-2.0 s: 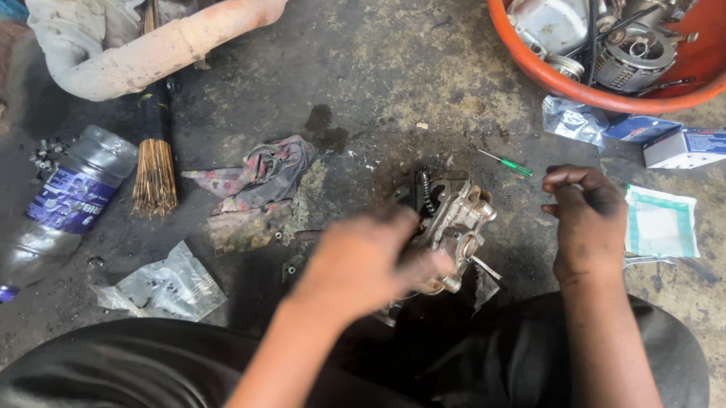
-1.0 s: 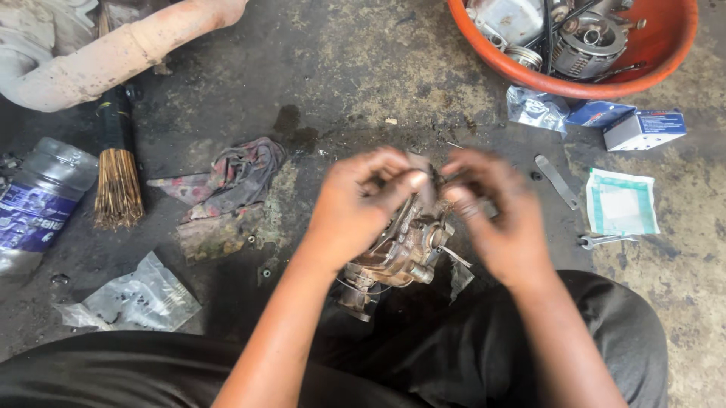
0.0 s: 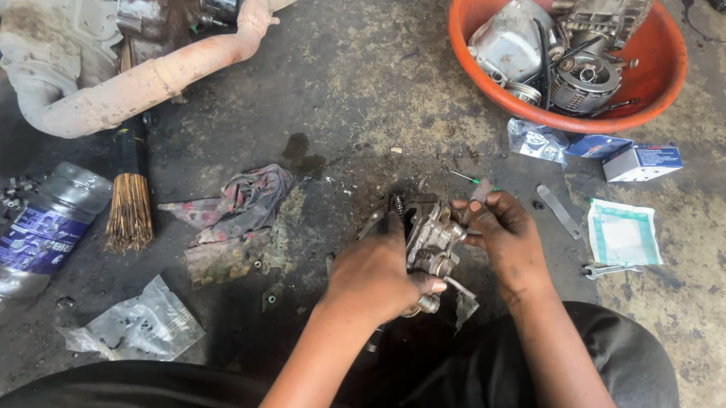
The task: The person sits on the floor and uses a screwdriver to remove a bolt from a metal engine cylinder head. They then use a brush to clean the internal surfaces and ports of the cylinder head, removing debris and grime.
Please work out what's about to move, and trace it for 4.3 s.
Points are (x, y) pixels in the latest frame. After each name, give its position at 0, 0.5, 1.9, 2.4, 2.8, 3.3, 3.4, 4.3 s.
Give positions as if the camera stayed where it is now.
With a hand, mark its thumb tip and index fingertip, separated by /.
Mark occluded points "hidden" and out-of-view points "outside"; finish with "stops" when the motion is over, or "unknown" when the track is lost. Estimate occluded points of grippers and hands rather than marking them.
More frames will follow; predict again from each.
metal engine cylinder head: (414, 249) (399, 257) (386, 250) stops
flat dark metal scraper blade: (479, 197) (482, 211) (447, 260) (442, 250) (440, 249) (439, 248) (449, 251) hidden
left hand: (440, 291)/(384, 214) (409, 274)/(389, 224) (387, 232)/(387, 217) (388, 235)/(387, 226) (387, 230)/(384, 217) (389, 233)/(386, 227) stops
right hand: (475, 208)/(472, 206) (480, 213)/(478, 211) (435, 252)/(447, 248) (436, 244)/(453, 246) (591, 195)/(599, 203) (436, 248)/(434, 234) (449, 249)/(454, 240) (460, 217)/(470, 216)

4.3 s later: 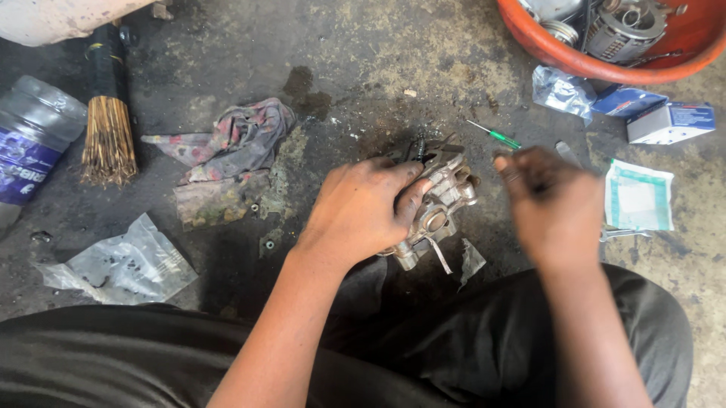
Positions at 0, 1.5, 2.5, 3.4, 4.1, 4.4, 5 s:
green-handled screwdriver: (495, 135) (495, 135) (495, 135) (487, 131) (511, 139) (498, 148) (457, 157)
left hand: (423, 187)/(419, 179) (422, 187)/(419, 176) (416, 189)/(413, 178) (413, 197)/(410, 178) (412, 179)/(412, 162) stops
right hand: (498, 171)/(508, 171) (504, 188)/(477, 171) (492, 205)/(461, 197) (489, 138)/(493, 127) (519, 133)/(515, 141) (506, 130)/(501, 148) (432, 114)/(451, 144)

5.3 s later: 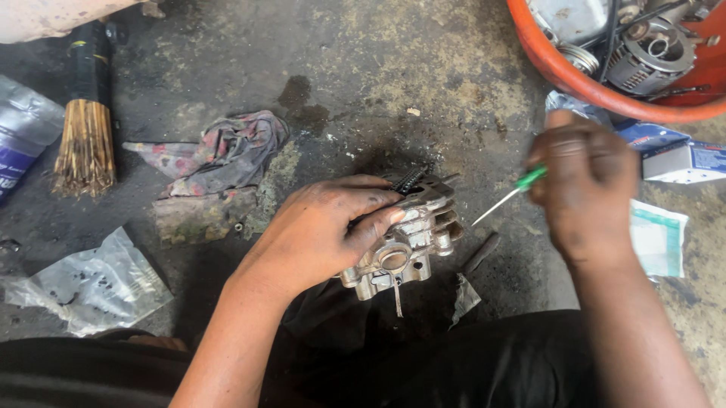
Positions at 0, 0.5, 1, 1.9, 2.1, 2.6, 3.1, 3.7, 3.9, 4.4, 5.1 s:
metal engine cylinder head: (397, 238) (394, 240) (397, 238) (397, 242) (398, 243) (396, 237) (401, 244) (399, 244) (400, 242) (393, 232) (392, 209)
green-handled screwdriver: (520, 187) (488, 195) (462, 211) (459, 219) (543, 181) (556, 176) (477, 219) (534, 204) hidden hidden hidden
left hand: (398, 217)/(393, 198) (398, 220)/(395, 202) (398, 218)/(395, 199) (401, 219)/(396, 199) (401, 221)/(395, 200) (396, 216)/(391, 201) (400, 226)/(395, 210) (400, 226)/(396, 209) (408, 213)/(399, 192) (317, 169)/(340, 187) (296, 183)/(297, 187)
right hand: (554, 122)/(535, 163) (515, 129)/(501, 174) (492, 156)/(481, 185) (508, 170)/(502, 193) (548, 151)/(541, 165) (629, 122)/(589, 151) (534, 161)/(522, 183) (584, 138)/(548, 165) (482, 157)/(489, 182) (463, 152)/(469, 199) (471, 161)/(462, 168)

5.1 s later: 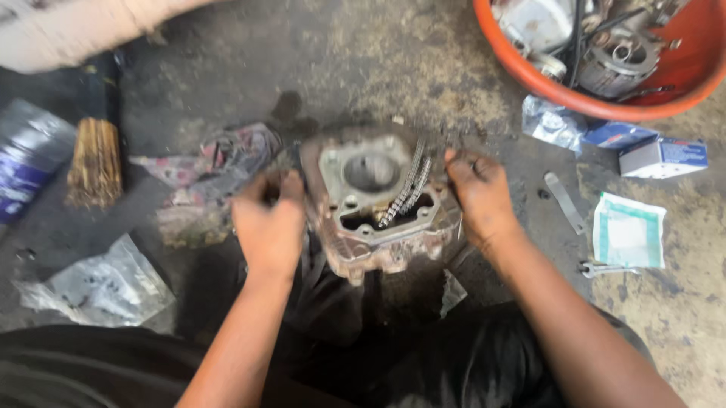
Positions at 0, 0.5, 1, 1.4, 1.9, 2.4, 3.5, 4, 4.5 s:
metal engine cylinder head: (380, 202) (376, 184) (368, 189) (364, 193) (365, 190) stops
green-handled screwdriver: hidden (463, 206) (489, 155) (513, 211) (440, 280) (449, 267) (440, 269) (452, 264) (435, 278)
left hand: (293, 177)/(295, 183) (293, 160)/(289, 156) (284, 158)/(280, 153) (284, 160)/(284, 152) (288, 138)/(292, 153) (320, 149)/(303, 163) (319, 145)/(304, 160) (320, 145)/(300, 158) (319, 146)/(306, 159)
right hand: (452, 157)/(444, 164) (449, 147)/(450, 166) (480, 159)/(467, 160) (499, 213)/(533, 211) (444, 289)/(439, 268) (436, 270)/(440, 258) (428, 270)/(443, 272) (439, 261)/(451, 260) (429, 272)/(438, 273)

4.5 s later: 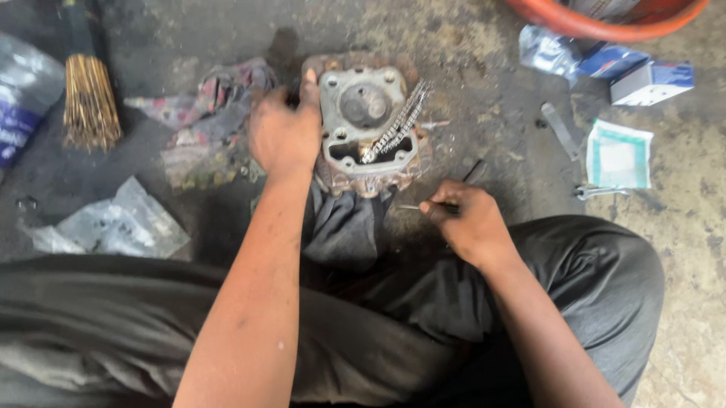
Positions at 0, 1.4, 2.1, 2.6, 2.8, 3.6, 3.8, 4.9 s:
green-handled screwdriver: (438, 207) (410, 215) (427, 190) (427, 191) (426, 191) (426, 189) (424, 191) (451, 174)
right hand: (431, 202)/(440, 203) (409, 222)/(408, 216) (421, 193)/(418, 186) (419, 191)/(418, 181) (420, 190)/(419, 182) (420, 189)/(419, 184) (423, 192)/(418, 186) (445, 182)/(440, 175)

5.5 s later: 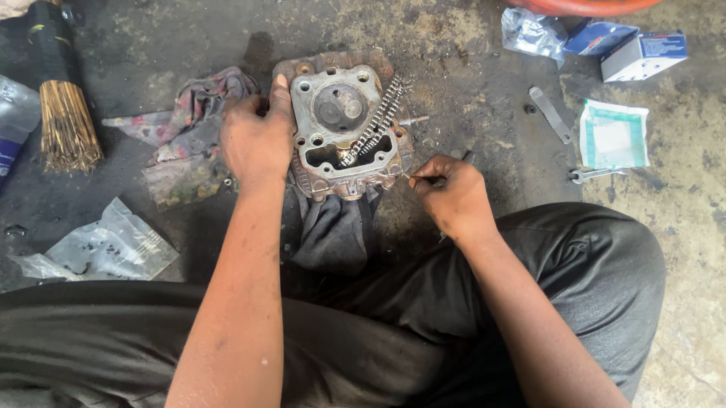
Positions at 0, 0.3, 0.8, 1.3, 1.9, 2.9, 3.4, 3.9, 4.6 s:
green-handled screwdriver: (423, 179) (425, 183) (423, 196) (426, 201) (421, 188) (419, 190) (418, 188) (416, 190) (420, 183)
left hand: (285, 81)/(271, 112) (285, 80)/(271, 111) (283, 80)/(267, 108) (286, 73)/(270, 94) (289, 78)/(274, 108) stops

